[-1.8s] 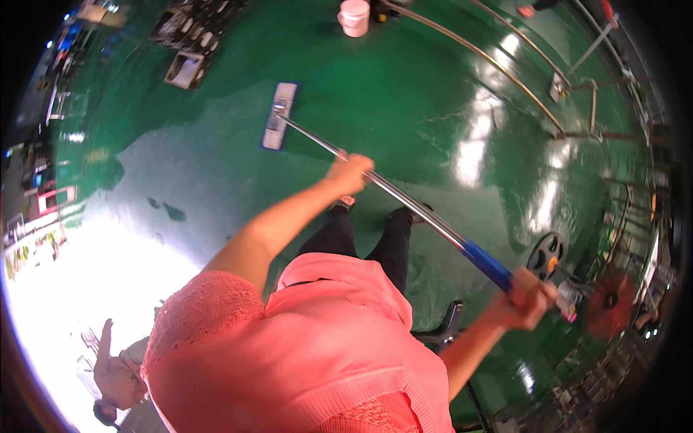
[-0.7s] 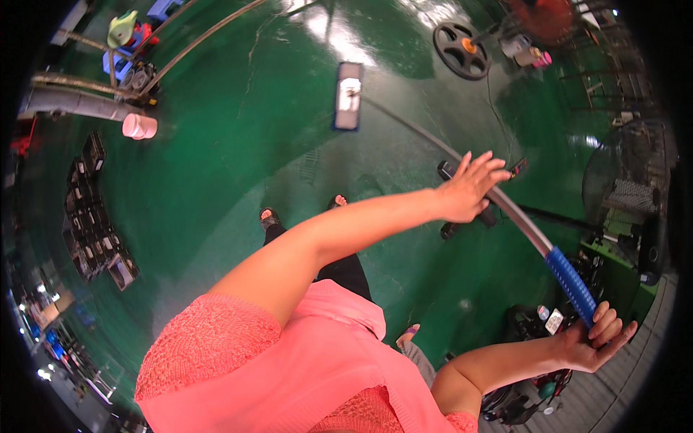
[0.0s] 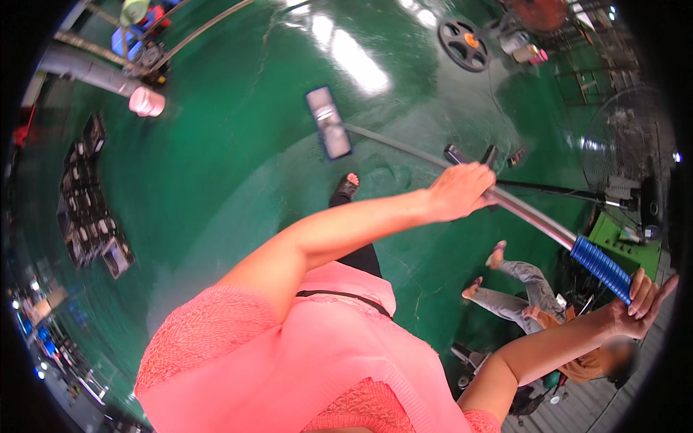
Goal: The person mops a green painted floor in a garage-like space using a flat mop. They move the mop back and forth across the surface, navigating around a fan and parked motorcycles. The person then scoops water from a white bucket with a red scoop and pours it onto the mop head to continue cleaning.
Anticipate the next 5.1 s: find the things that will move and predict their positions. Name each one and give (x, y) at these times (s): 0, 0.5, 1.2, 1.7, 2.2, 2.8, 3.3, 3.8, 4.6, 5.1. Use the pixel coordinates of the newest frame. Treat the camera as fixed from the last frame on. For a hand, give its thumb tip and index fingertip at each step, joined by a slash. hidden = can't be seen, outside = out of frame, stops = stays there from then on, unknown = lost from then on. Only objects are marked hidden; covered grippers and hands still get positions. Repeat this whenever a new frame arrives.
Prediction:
flat mop with metal pole and blue grip: (422, 155) (155, 309) (288, 267) (503, 181) (533, 139) (515, 131) (493, 192) (520, 168) (499, 195) (480, 122)
left hand: (487, 202)/(486, 186) (189, 285)/(184, 281) (354, 260)/(347, 229) (476, 204)/(494, 190) (499, 166)/(510, 162) (488, 154)/(501, 142) (441, 238)/(467, 231) (484, 177)/(498, 179) (466, 244)/(477, 241) (454, 163)/(462, 161)

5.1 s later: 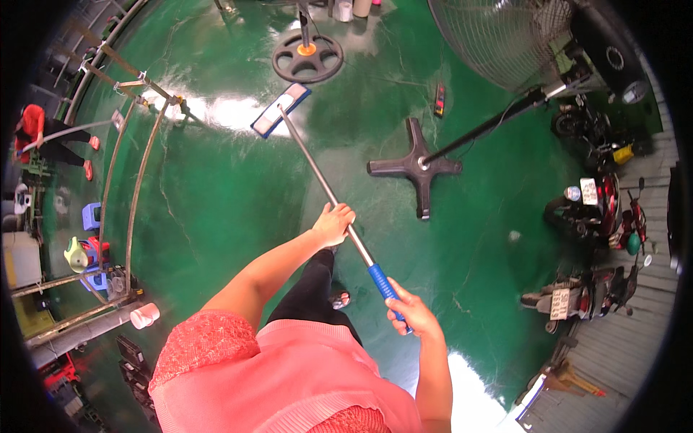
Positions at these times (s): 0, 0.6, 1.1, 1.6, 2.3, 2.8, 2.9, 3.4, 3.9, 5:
flat mop with metal pole and blue grip: (324, 184) (399, 199) (442, 218) (411, 270) (369, 341) (458, 351) (472, 354) (423, 387) outside (487, 402)
left hand: (345, 231)/(350, 222) (414, 250)/(424, 228) (443, 253)/(449, 245) (439, 287)/(444, 279) (408, 323)/(402, 322) (464, 338)/(465, 336) (474, 342)/(476, 340) (445, 365)/(448, 359) (335, 421)/(334, 421) (495, 386)/(493, 384)
right hand: (389, 300)/(391, 278) (468, 355)/(478, 329) (478, 360)/(490, 332) (525, 379)/(521, 355) outside outside outside outside outside outside

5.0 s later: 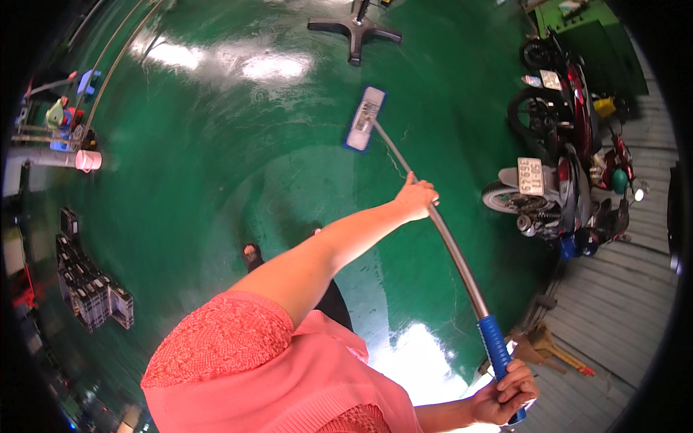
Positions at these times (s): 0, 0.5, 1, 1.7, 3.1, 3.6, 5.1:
flat mop with metal pole and blue grip: (402, 161) (311, 265) (169, 355) (378, 365) (200, 422) outside outside
left hand: (434, 206)/(430, 204) (372, 290)/(369, 282) (205, 328)/(201, 324) (405, 350)/(410, 347) (217, 398)/(207, 392) (311, 423)/(307, 425) outside
right hand: (533, 394)/(518, 390) outside (231, 393)/(225, 386) outside outside outside outside

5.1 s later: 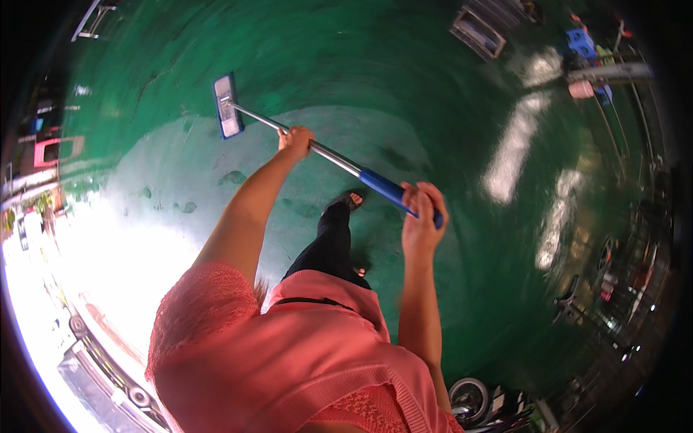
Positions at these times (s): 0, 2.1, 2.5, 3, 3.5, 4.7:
flat mop with metal pole and blue grip: (273, 123) (288, 322) (386, 401) (449, 421) (454, 424) (290, 423)
left hand: (306, 149)/(310, 142) (312, 304)/(320, 308) (377, 378)/(380, 383) (427, 397)/(429, 398) (426, 415)/(430, 411) (252, 409)/(254, 409)
right hand: (420, 194)/(420, 185) outside outside outside outside outside

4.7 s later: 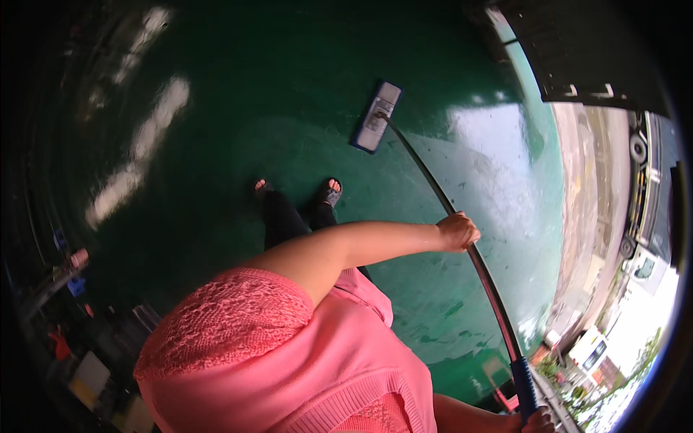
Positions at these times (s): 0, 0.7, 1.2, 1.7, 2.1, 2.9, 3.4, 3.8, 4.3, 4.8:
flat mop with metal pole and blue grip: (435, 186) (359, 249) (277, 352) (364, 322) (488, 262) (382, 400) (466, 351) (550, 288) (528, 312) (436, 389)
left hand: (466, 244)/(464, 243) (414, 244)/(417, 243) (316, 287)/(314, 291) (394, 275)/(390, 269) (509, 229)/(508, 227) (380, 354)/(378, 356) (483, 311)/(478, 311) (550, 259)/(544, 258) (547, 296)/(546, 295) (432, 358)/(427, 359)
right hand: outside outside outside (552, 324)/(552, 318) (595, 360)/(590, 361) (466, 406)/(463, 405) (572, 357)/(572, 356) (579, 353)/(578, 356) (610, 347)/(610, 349) (499, 371)/(498, 372)

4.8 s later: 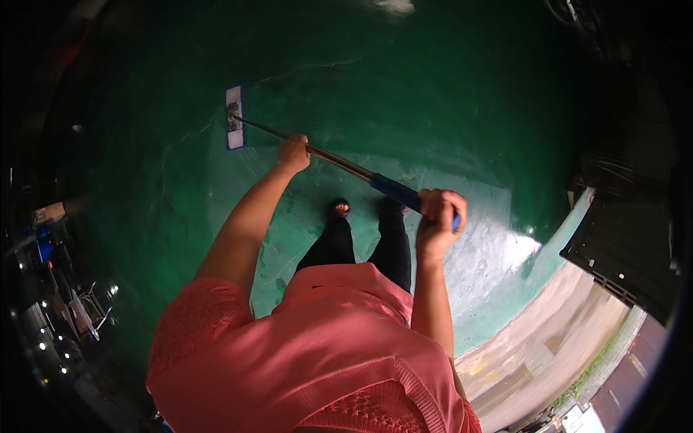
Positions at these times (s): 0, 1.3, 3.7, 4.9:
flat mop with metal pole and blue grip: (277, 133) (299, 218) (306, 317) (400, 350)
left hand: (310, 153)/(307, 144) (353, 242)/(350, 238) (367, 335)/(361, 332) (457, 335)/(457, 329)
right hand: (447, 199)/(445, 195) (489, 355)/(489, 346) outside outside

